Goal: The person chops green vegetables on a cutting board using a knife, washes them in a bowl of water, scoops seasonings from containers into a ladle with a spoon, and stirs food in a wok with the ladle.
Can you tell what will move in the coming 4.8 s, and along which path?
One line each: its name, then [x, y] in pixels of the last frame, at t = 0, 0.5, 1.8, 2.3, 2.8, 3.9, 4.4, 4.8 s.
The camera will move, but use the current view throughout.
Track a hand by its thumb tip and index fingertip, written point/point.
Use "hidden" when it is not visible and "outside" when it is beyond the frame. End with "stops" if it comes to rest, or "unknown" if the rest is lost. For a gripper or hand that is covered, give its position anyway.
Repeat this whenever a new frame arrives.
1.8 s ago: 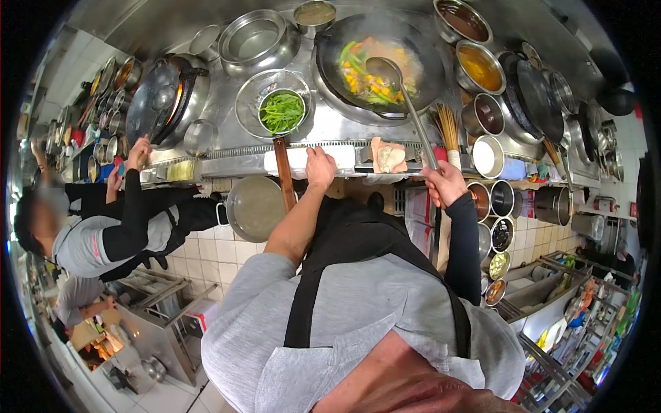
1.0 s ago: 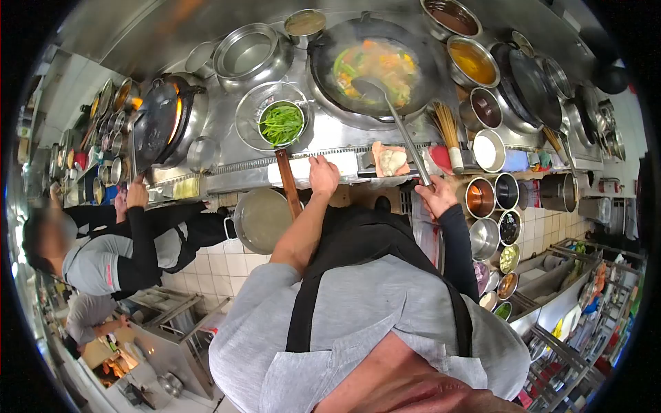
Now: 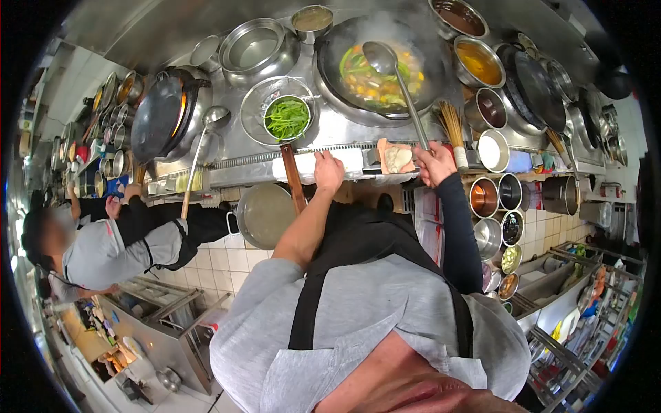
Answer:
long steel ladle with wooden grip: [404, 92] [398, 114] [392, 121] [391, 119] [397, 120] [401, 124] [431, 116] [406, 117]
right hand: [416, 150]/[418, 152] [417, 173]/[420, 175] [417, 186]/[416, 180] [416, 179]/[416, 183] [421, 175]/[424, 185] [431, 175]/[432, 164] [447, 172]/[450, 158] [433, 163]/[435, 154]

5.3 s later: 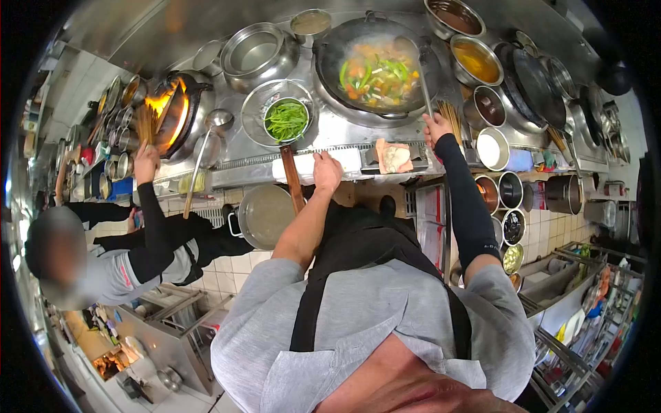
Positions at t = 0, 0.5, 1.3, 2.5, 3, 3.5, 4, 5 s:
long steel ladle with wooden grip: [423, 83] [418, 88] [418, 85] [453, 258] [453, 324] [452, 338] [453, 344] [467, 337]
small metal seasoning spoon: hidden hidden hidden [464, 346] [466, 344] [458, 342] [465, 343] [476, 329]
left hand: [333, 160]/[327, 157] [334, 160]/[328, 156] [334, 160]/[327, 156] [437, 262]/[433, 264] [442, 328]/[437, 325] [444, 342]/[439, 338] [444, 346]/[441, 344] [460, 340]/[457, 337]
right hand: [424, 116]/[424, 117] [437, 120]/[427, 120] [426, 139]/[431, 129] [460, 342]/[458, 347] [466, 345]/[467, 343] [457, 350]/[457, 345] [463, 351]/[463, 346] [476, 339]/[476, 334]

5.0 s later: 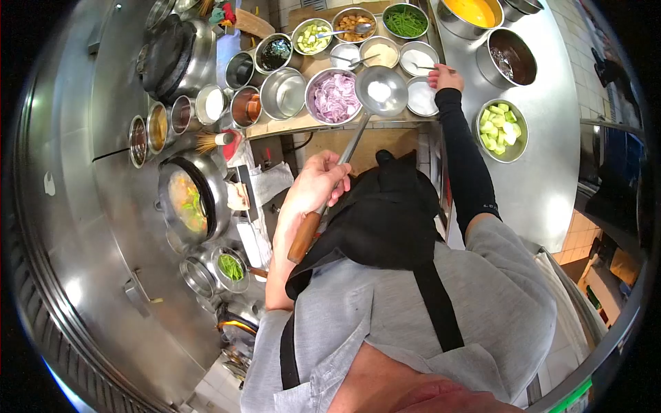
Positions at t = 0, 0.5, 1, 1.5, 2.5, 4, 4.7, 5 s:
long steel ladle with wooden grip: [351, 147] [357, 124] [361, 118] [359, 112] [324, 132] [343, 116] [338, 122] [339, 129]
small metal seasoning spoon: [423, 68] [419, 67] [421, 61] [425, 57] [391, 52] [424, 69] [427, 89] [423, 94]
left hand: [347, 167]/[346, 170] [358, 139]/[354, 143] [363, 134]/[358, 139] [363, 132]/[358, 136] [326, 153]/[323, 157] [346, 132]/[343, 135] [341, 140]/[340, 139] [340, 148]/[341, 144]
right hand: [440, 65]/[433, 65] [434, 63]/[431, 65] [434, 60]/[430, 61] [452, 58]/[446, 56] [417, 47]/[409, 48] [445, 68]/[439, 67] [443, 87]/[443, 88] [439, 91]/[435, 93]

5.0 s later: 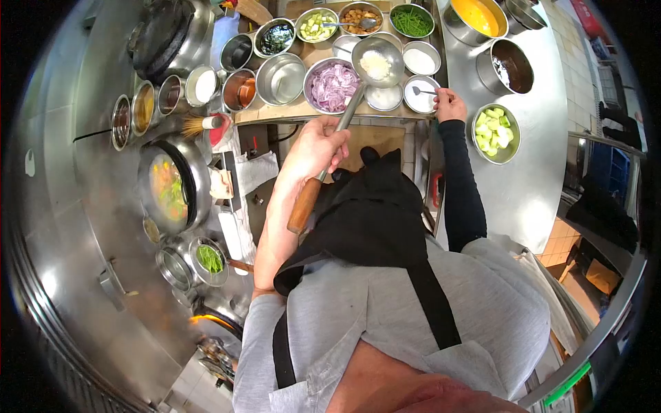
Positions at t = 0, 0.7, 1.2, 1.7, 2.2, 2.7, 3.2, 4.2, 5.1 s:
long steel ladle with wooden grip: [347, 115] [345, 116] [192, 128] [173, 161] [176, 186] [168, 153] [176, 178] [173, 170] [170, 184]
left hand: [347, 134]/[347, 130] [332, 133]/[337, 132] [184, 146]/[183, 142] [215, 236]/[215, 239] [223, 238]/[223, 243] [224, 236]/[224, 241] [226, 235]/[223, 240] [229, 265]/[231, 266] [243, 276]/[247, 272]
right hand: [440, 90]/[435, 92] [427, 89]/[452, 74] [205, 175]/[205, 185] [185, 180]/[183, 173] [166, 191]/[170, 196] [173, 157]/[168, 149] [166, 172]/[169, 178] [182, 181]/[179, 178] [168, 199]/[173, 200]

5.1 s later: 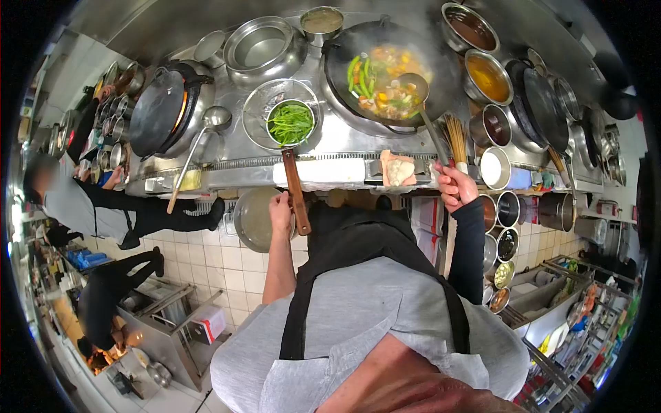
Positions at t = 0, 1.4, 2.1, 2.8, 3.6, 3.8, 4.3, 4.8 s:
long steel ladle with wooden grip: [427, 122] [430, 113] [426, 112] [426, 112] [426, 112] [426, 112] [426, 103] [419, 103]
wire mesh strainer with wooden handle: [284, 132] [284, 132] [284, 132] [284, 132] [253, 129] [253, 119] [313, 80] [382, 73]
small steel bowl of green vegetables: [290, 123] [290, 123] [290, 123] [290, 123] [325, 137] stops
bunch of small silver fish: hidden hidden hidden hidden [261, 117] [261, 107] [330, 69] [390, 84]
left hand: [286, 192]/[288, 194] [300, 217]/[294, 218] [295, 200]/[283, 190] [294, 191]/[302, 194] [263, 188]/[264, 190] [258, 187]/[259, 186] [294, 159]/[296, 154] [352, 135]/[348, 129]
right hand: [446, 169]/[438, 169] [457, 157]/[454, 155] [410, 247]/[411, 240] [327, 138]/[327, 135] [341, 140]/[346, 142] [362, 136]/[366, 132] [423, 149]/[428, 144] [422, 134]/[424, 134]

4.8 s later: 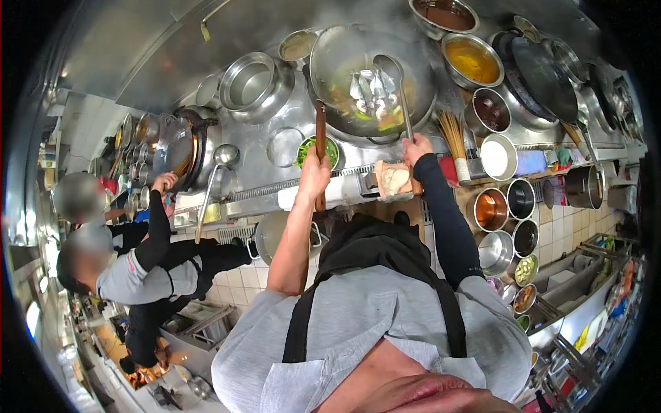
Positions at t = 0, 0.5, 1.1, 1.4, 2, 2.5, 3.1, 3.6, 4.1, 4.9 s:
long steel ladle with wooden grip: [404, 105] [428, 100] [402, 120] [400, 93] [383, 114] [391, 116] [390, 110] [365, 110] [296, 157] [343, 115]
wire mesh strainer with wooden handle: [351, 88] [260, 109] [267, 153] [272, 155] [272, 153] [272, 153] [272, 153] [272, 153] [269, 157] [263, 170]
small steel bowl of green vegetables: [318, 154] [318, 154] [318, 154] [318, 154] [321, 156] [323, 157] [281, 144] [275, 138] stops
left hand: [325, 158]/[322, 153] [291, 180]/[277, 172] [276, 204]/[277, 205] [278, 209]/[279, 211] [310, 167]/[309, 167] [311, 169]/[307, 169] [273, 159]/[270, 157] [265, 163]/[256, 167] [294, 206]/[293, 209] [333, 178]/[330, 166]
right hand: [403, 139]/[407, 138] [437, 159]/[439, 155] [423, 171]/[428, 163] [396, 140]/[403, 134] [379, 179]/[386, 168] [387, 186]/[396, 173] [380, 167]/[390, 157] [356, 172]/[364, 158] [317, 194]/[318, 178] [355, 183]/[361, 175]

